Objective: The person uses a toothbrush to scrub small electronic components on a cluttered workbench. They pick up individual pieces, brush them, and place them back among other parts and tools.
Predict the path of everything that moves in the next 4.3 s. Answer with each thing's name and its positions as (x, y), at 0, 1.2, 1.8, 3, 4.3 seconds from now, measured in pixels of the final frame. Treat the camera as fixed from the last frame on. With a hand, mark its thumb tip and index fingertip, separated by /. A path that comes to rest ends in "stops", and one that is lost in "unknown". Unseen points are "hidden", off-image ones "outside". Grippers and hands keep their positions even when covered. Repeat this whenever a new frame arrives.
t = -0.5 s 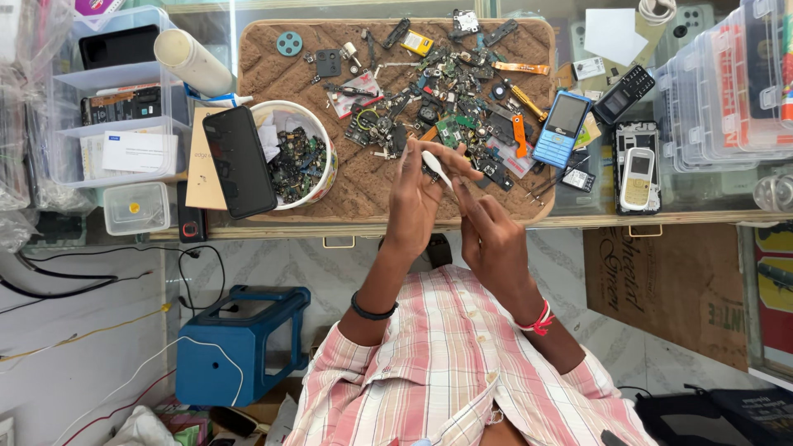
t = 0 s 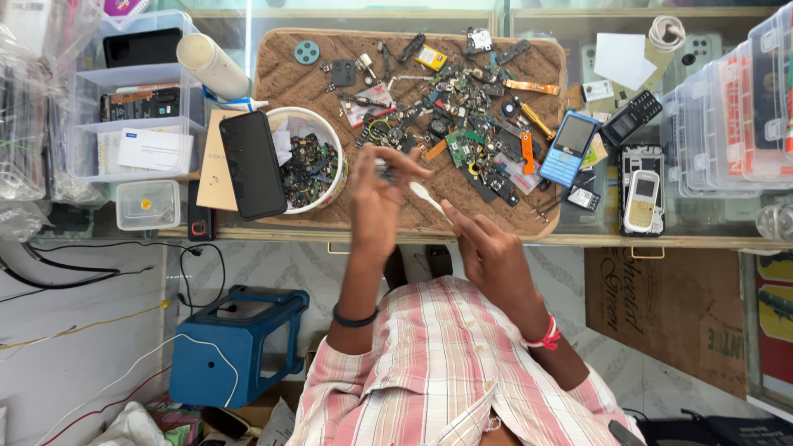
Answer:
green and white toothbrush: (445, 214) (522, 158) (546, 119) (538, 78) (554, 92)
left hand: (368, 149)/(399, 159) (306, 140)/(296, 128) (391, 83)/(420, 33) (361, 33)/(364, 14) (465, 71)/(474, 52)
right hand: (462, 231)/(449, 198) (522, 177)/(527, 149) (548, 137)/(553, 109) (537, 91)/(544, 68) (550, 101)/(560, 80)

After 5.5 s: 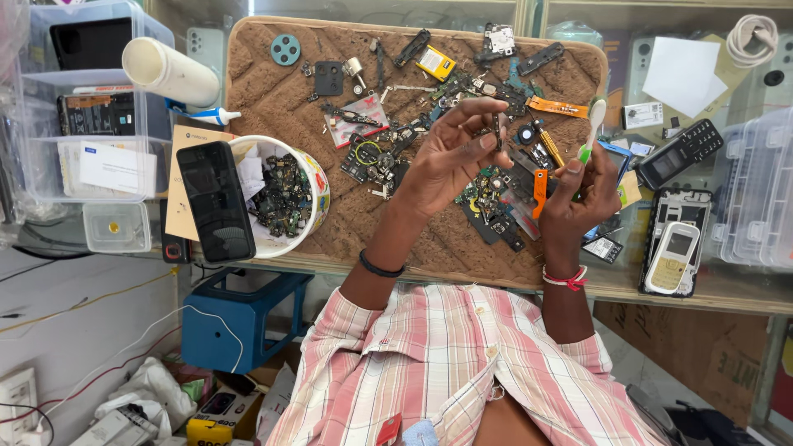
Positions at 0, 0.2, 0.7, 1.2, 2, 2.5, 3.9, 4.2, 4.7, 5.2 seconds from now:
green and white toothbrush: (587, 147) (587, 146) (582, 148) (553, 142) (558, 166) (547, 152) (465, 234) (453, 254) (441, 292) (437, 295)
small narrow circuit board: (497, 129) (490, 139) (499, 144) (513, 157) (493, 183) (495, 181) (429, 182) (421, 201) (419, 235) (397, 251)
left hand: (489, 141)/(502, 105) (479, 148)/(491, 118) (491, 157)/(497, 126) (504, 167)/(511, 136) (484, 182)/(497, 165) (487, 187)/(500, 163) (425, 184)/(438, 161) (415, 208)/(429, 180) (424, 250)/(435, 222) (390, 253)/(404, 227)
right hand: (577, 160)/(590, 141) (578, 158)/(589, 138) (574, 158)/(581, 140) (518, 169)/(523, 149) (507, 199)/(521, 175) (519, 193)/(505, 191) (470, 249)/(462, 212) (456, 269)/(454, 230) (449, 306)/(448, 277) (452, 312)/(446, 283)

